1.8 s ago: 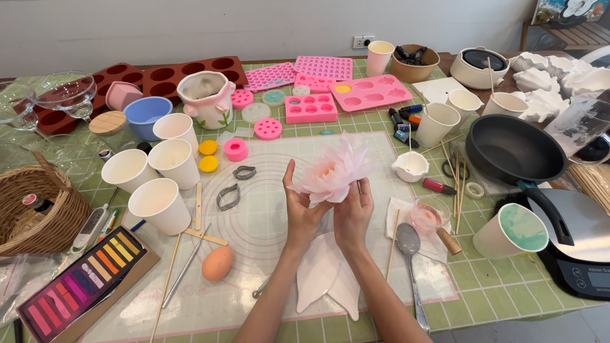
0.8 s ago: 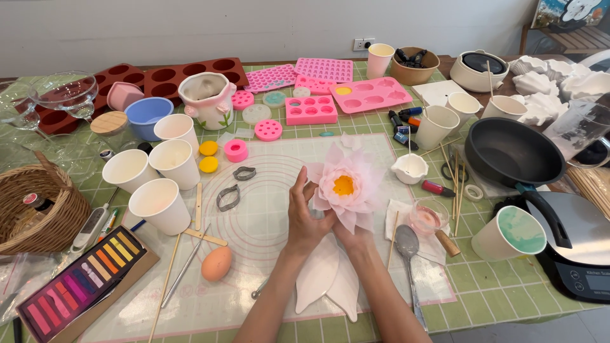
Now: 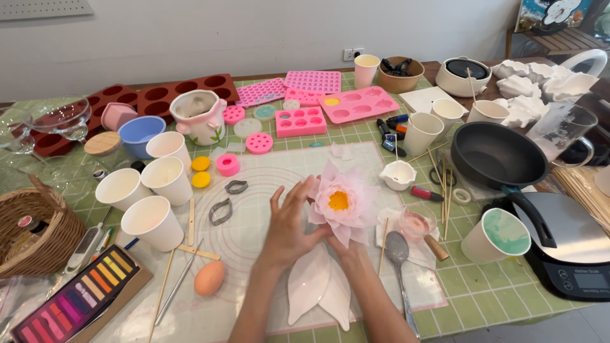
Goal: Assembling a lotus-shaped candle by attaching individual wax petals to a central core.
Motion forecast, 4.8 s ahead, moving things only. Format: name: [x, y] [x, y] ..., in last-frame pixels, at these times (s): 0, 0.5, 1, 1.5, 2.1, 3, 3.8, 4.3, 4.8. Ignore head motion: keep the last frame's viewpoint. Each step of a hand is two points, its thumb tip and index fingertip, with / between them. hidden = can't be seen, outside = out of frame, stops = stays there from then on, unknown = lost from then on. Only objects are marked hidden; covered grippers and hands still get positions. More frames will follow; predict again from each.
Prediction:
pink wax lotus flower: [342, 202] [327, 202] [336, 198] [333, 199] [314, 189] [321, 192] [337, 201] stops
pale pink wax petal: hidden [333, 158] [330, 157] [322, 147] [412, 188] hidden [320, 146] [330, 164] [331, 165]
left hand: [327, 228]/[305, 178] [312, 142]/[310, 136] [325, 150]/[316, 149] [319, 142]/[312, 140] [411, 183]/[407, 177] [419, 207]/[417, 203] [313, 136]/[311, 133] [330, 157]/[328, 154] [330, 159]/[330, 154]
right hand: [355, 195]/[335, 179] [340, 197]/[326, 187] [348, 197]/[340, 185] [350, 198]/[336, 186] [343, 195]/[331, 187] [353, 192]/[339, 183] [350, 188]/[336, 180] [356, 186]/[336, 179] [357, 186]/[336, 178]

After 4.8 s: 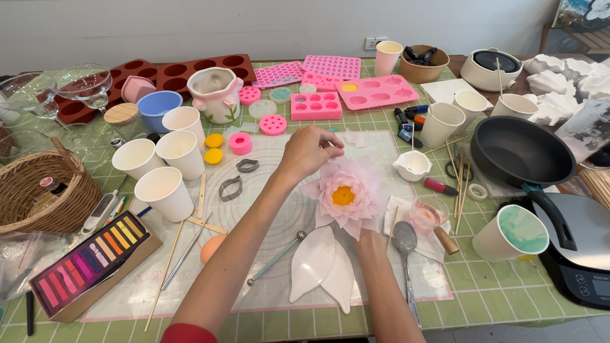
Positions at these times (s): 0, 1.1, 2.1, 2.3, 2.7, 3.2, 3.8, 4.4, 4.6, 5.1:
left hand: [338, 153]/[338, 147] [336, 154]/[337, 150] [339, 147]/[336, 151] [335, 139]/[335, 145] [319, 151]/[331, 154] [305, 164]/[331, 158] [298, 165]/[327, 158] [299, 164]/[327, 159] [298, 165]/[328, 160] [328, 150]/[335, 153]
right hand: [365, 182]/[344, 172] [361, 184]/[343, 176] [365, 184]/[345, 177] [365, 183]/[348, 176] [364, 188]/[350, 179] [357, 187]/[348, 183] [369, 186]/[353, 176] [361, 185]/[347, 180] [359, 188]/[348, 190] [359, 186]/[337, 182]

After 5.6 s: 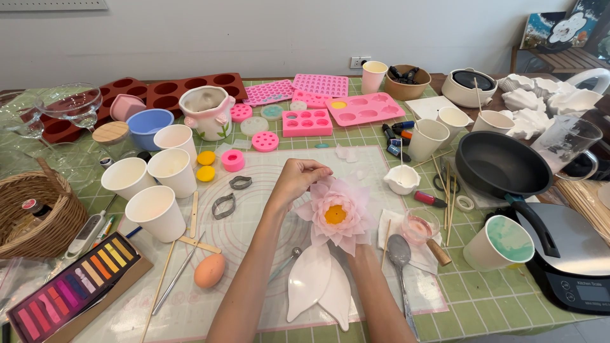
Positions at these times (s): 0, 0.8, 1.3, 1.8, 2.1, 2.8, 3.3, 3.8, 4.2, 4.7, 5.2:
pink wax lotus flower: [336, 212] [337, 213] [338, 212] [336, 210] [332, 211] [334, 204] [329, 199] [316, 195] [319, 188] [322, 187] [325, 187]
pale pink wax petal: [341, 152] [341, 152] [341, 152] [341, 152] [341, 152] [333, 132] [390, 142] hidden hidden hidden hidden
left hand: [327, 171]/[330, 172] [331, 162]/[333, 174] [317, 151]/[326, 164] [310, 134]/[318, 144] [326, 144]/[321, 141] [323, 131]/[319, 130] [374, 139]/[367, 137] [410, 194]/[407, 188] [409, 197]/[410, 190] [417, 196]/[415, 192] [419, 200]/[418, 193]
right hand: [351, 198]/[333, 194] [350, 195]/[331, 195] [354, 200]/[339, 192] [344, 199]/[336, 192] [348, 189]/[337, 182] [349, 189]/[333, 186] [339, 189]/[326, 181] [346, 188]/[332, 181] [347, 185]/[332, 179] [342, 185]/[327, 179] [346, 187]/[333, 179]

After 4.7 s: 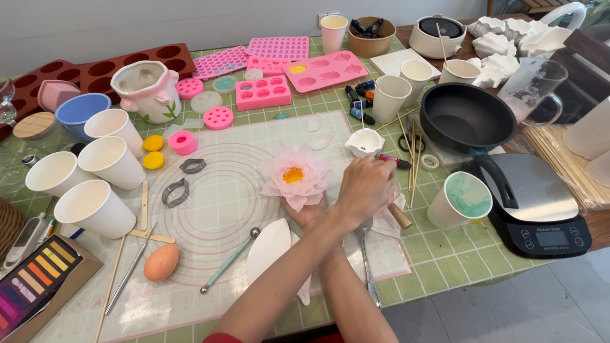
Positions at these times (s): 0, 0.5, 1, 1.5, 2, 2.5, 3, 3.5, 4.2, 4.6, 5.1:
pink wax lotus flower: [295, 176] [298, 176] [321, 188] [319, 185] stops
pale pink wax petal: hidden hidden [350, 127] [255, 135] [265, 148] [271, 158] [274, 161] stops
left hand: [392, 181]/[389, 176] [394, 185]/[392, 178] [343, 115]/[335, 116] [253, 125]/[249, 126] [272, 134]/[264, 135] [284, 143]/[277, 144] [288, 148]/[280, 147] [288, 148]/[281, 148] [288, 148]/[281, 149] [283, 150]/[283, 149] [287, 151]/[287, 150]
right hand: [316, 172]/[300, 167] [321, 174]/[306, 167] [326, 176]/[312, 167] [332, 170]/[315, 162] [335, 171]/[315, 162] [339, 172]/[325, 163] [338, 171]/[317, 158] [338, 172]/[322, 164] [340, 172]/[321, 164] [339, 171]/[319, 162] [335, 172]/[321, 166]

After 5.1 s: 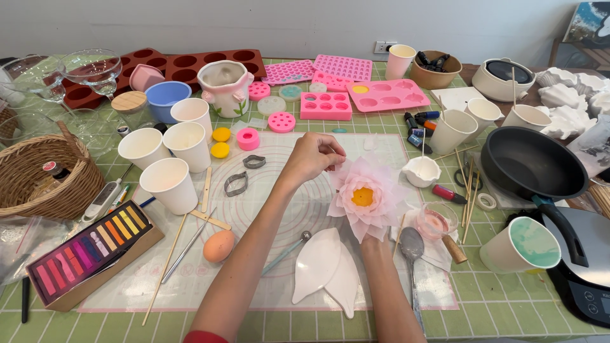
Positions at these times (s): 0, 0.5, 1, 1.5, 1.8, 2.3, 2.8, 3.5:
left hand: [341, 159]/[341, 157] [342, 159]/[342, 160] [350, 137]/[351, 142] [365, 147]/[365, 146] [369, 148]/[368, 149] [333, 145]/[344, 151] [328, 157]/[339, 154] [322, 159]/[335, 156]
right hand: [378, 187]/[365, 180] [383, 190]/[367, 181] [382, 189]/[368, 180] [379, 190]/[363, 179] [380, 191]/[367, 178] [385, 192]/[371, 179] [377, 185]/[358, 169] [382, 184]/[359, 170]

